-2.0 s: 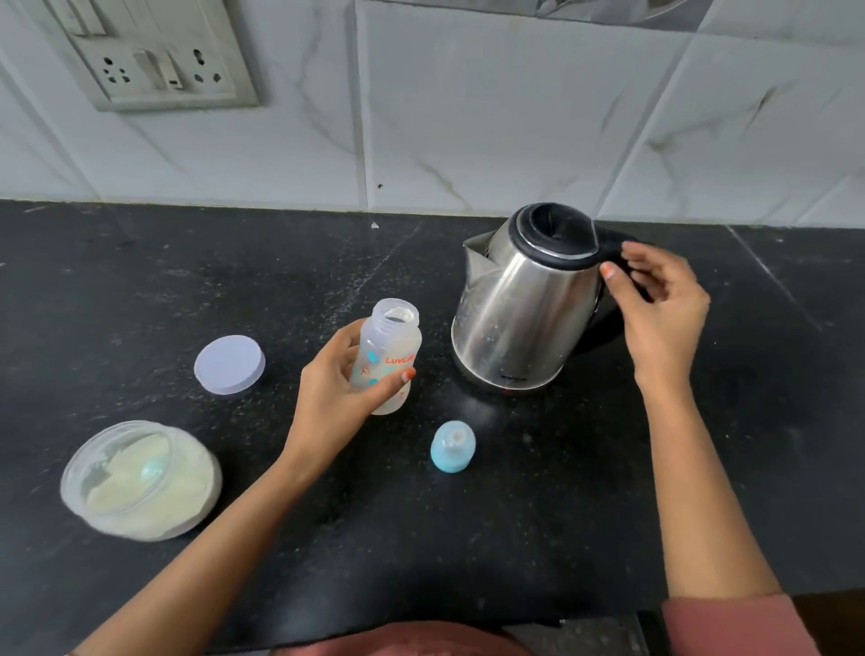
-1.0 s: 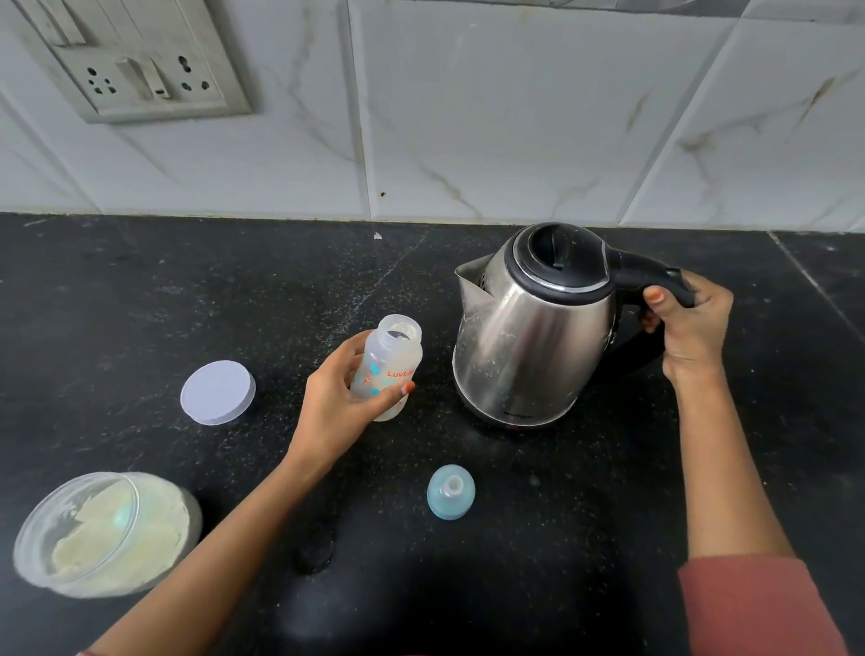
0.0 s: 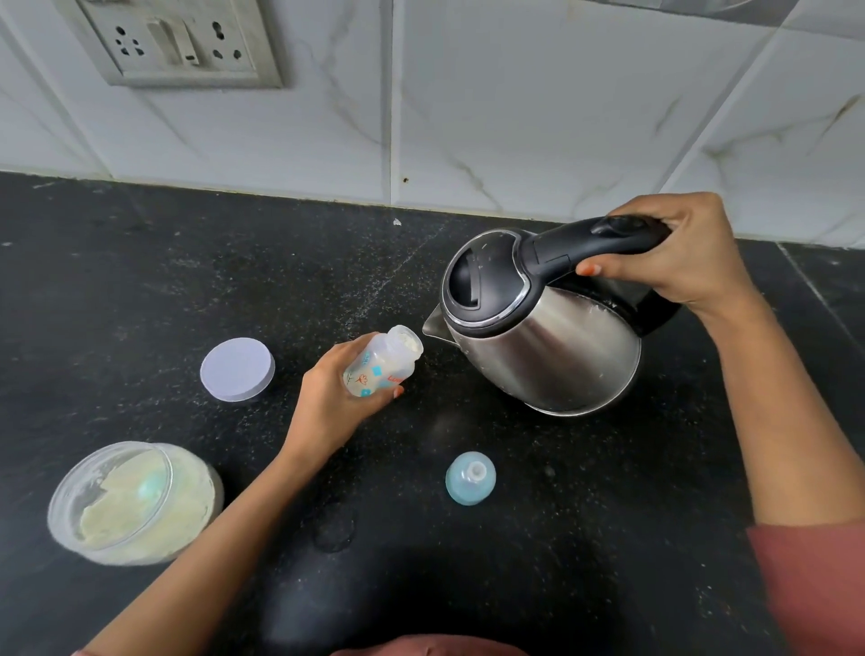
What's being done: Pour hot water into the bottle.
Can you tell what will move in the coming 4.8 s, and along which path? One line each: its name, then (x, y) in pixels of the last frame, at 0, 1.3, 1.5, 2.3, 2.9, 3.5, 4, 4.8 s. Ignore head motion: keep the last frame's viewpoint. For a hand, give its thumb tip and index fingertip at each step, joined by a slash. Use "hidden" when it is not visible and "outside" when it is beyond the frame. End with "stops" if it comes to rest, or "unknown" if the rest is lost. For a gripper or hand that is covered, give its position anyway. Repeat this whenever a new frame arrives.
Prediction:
clear printed baby bottle: (380, 364) (390, 378) (390, 378) (398, 378) stops
left hand: (397, 389)/(380, 332) (405, 402)/(392, 346) (405, 403)/(391, 346) (413, 405)/(397, 346) (415, 403)/(398, 345) (417, 406)/(402, 350) stops
right hand: (580, 264)/(584, 226) (545, 282)/(566, 250) (543, 285)/(548, 230) (545, 280)/(566, 247) (541, 276)/(554, 239) (540, 270)/(554, 233) (539, 264)/(549, 223) (546, 270)/(549, 228)

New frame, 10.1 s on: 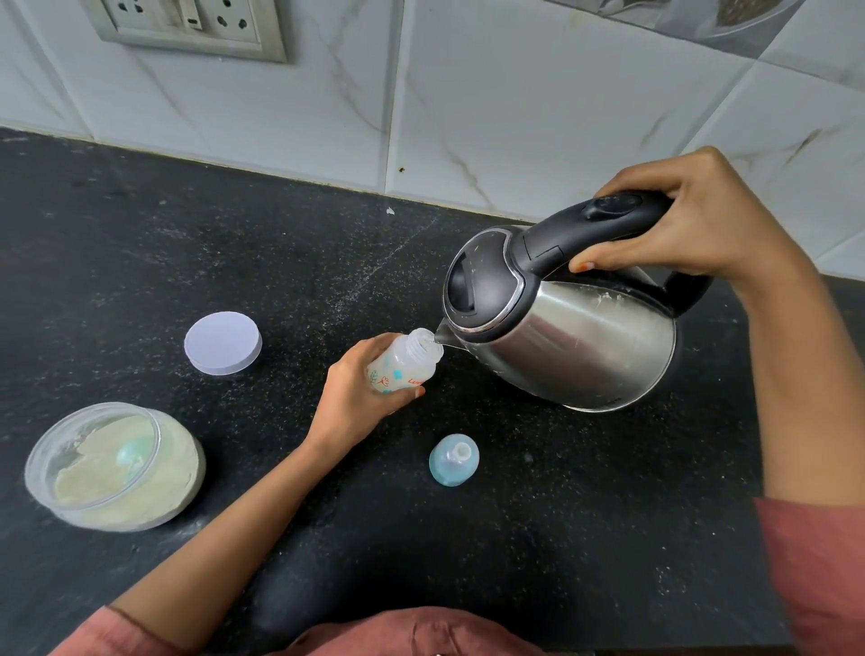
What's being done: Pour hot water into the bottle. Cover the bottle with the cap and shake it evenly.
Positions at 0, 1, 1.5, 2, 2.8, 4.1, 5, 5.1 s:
stainless steel kettle with black handle: (562, 318) (615, 324) (626, 320) (627, 322) (611, 331) (595, 347) stops
clear printed baby bottle: (403, 363) (411, 366) (419, 367) (429, 364) (403, 397) (349, 481) (338, 491) (339, 490)
blue bottle cap with clear dome: (454, 460) (454, 460) (454, 460) (454, 460) (454, 460) (448, 447) (352, 465) (355, 463)
left hand: (422, 392)/(404, 335) (432, 388)/(414, 333) (440, 390)/(421, 337) (448, 386)/(433, 334) (426, 420)/(407, 364) (372, 517)/(350, 453) stops
right hand: (570, 268)/(584, 225) (718, 276)/(736, 270) (748, 279)/(738, 285) (764, 292)/(738, 286) (721, 330)/(754, 322) (423, 461)/(455, 407) (341, 507)/(344, 413) (339, 502)/(353, 410)

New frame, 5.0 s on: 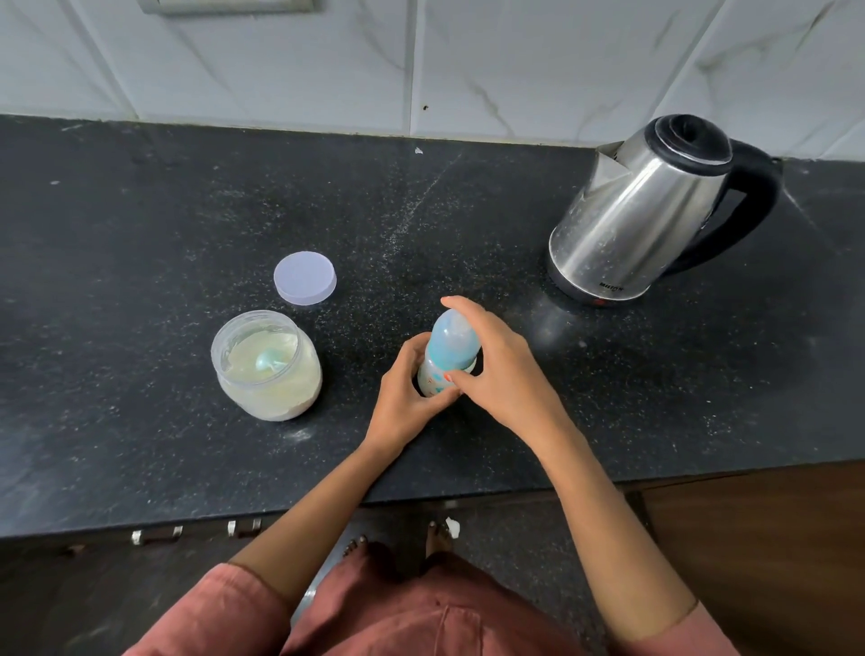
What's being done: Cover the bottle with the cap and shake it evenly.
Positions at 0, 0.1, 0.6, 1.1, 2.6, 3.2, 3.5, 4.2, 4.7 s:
right hand: (448, 375)/(441, 298) (446, 371)/(447, 296) (447, 376)/(458, 314) (445, 381)/(452, 318) (420, 369)/(454, 317) (424, 370)/(463, 319) (442, 375)/(445, 315) (441, 379)/(444, 319) (435, 373)/(451, 323)

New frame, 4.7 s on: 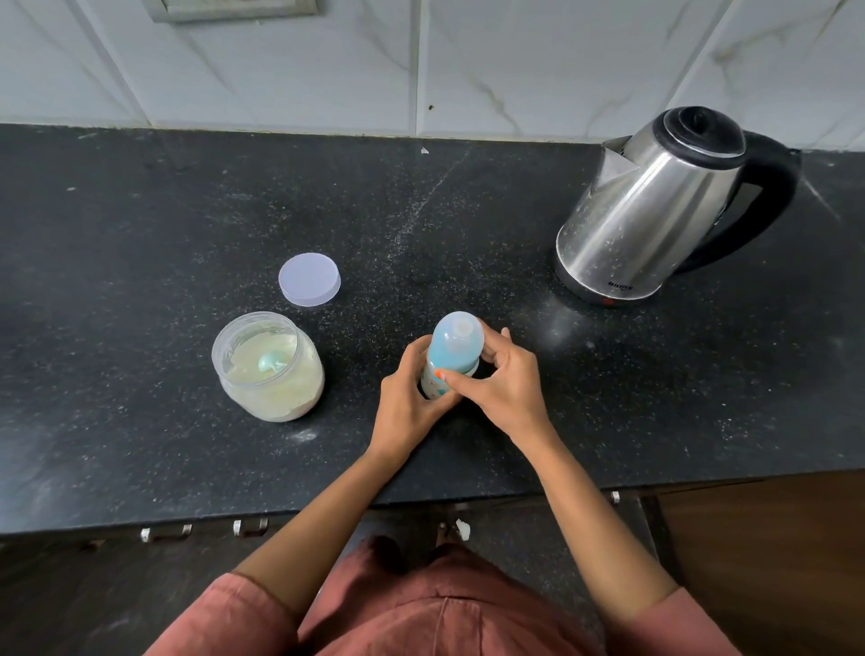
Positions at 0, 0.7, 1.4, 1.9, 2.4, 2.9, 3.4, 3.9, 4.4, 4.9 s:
clear printed baby bottle: (441, 375) (438, 376) (465, 361) (494, 368) (498, 366) (514, 335) (465, 376) (481, 354) (500, 341) (466, 388)
blue bottle cap with clear dome: (456, 342) (455, 343) (496, 314) (535, 310) (546, 307) (576, 300) (501, 309) (529, 298) (559, 297) (502, 322)
left hand: (465, 388)/(441, 339) (461, 387)/(437, 338) (437, 400)/(417, 336) (407, 335)/(394, 299) stops
right hand: (436, 374)/(452, 324) (426, 358)/(456, 324) (451, 353)/(469, 333) (503, 337)/(499, 335) (508, 339)/(512, 330) (525, 317)/(529, 309) (462, 354)/(469, 338) (488, 328)/(493, 320) (507, 320)/(514, 312) (465, 362)/(472, 350)

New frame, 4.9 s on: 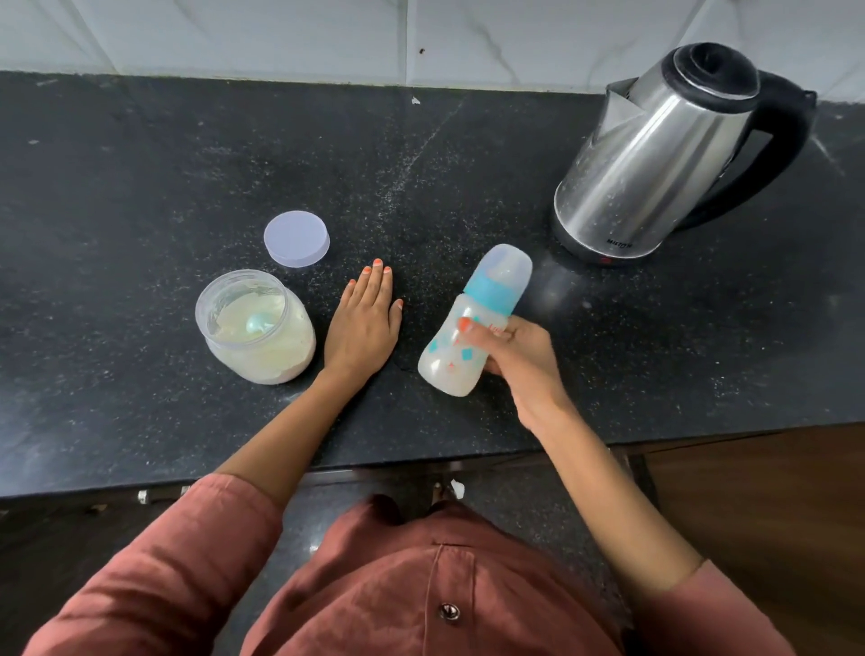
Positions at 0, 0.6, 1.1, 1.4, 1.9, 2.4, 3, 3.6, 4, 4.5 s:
clear printed baby bottle: (461, 348) (498, 300) (462, 349) (483, 321) (462, 351) (512, 298) (459, 354) (493, 313) (492, 314) (464, 356)
blue bottle cap with clear dome: (499, 279) (561, 259) (501, 281) (538, 263) (500, 281) (579, 264) (491, 282) (557, 273) (554, 267) (500, 284)
right hand: (460, 321)/(467, 309) (509, 277)/(514, 272) (461, 322)/(468, 310) (488, 295)/(496, 286) (464, 320)/(471, 309) (530, 274)/(530, 270) (456, 326)/(461, 314) (506, 290)/(510, 284) (500, 291)/(505, 283) (464, 332)/(467, 317)

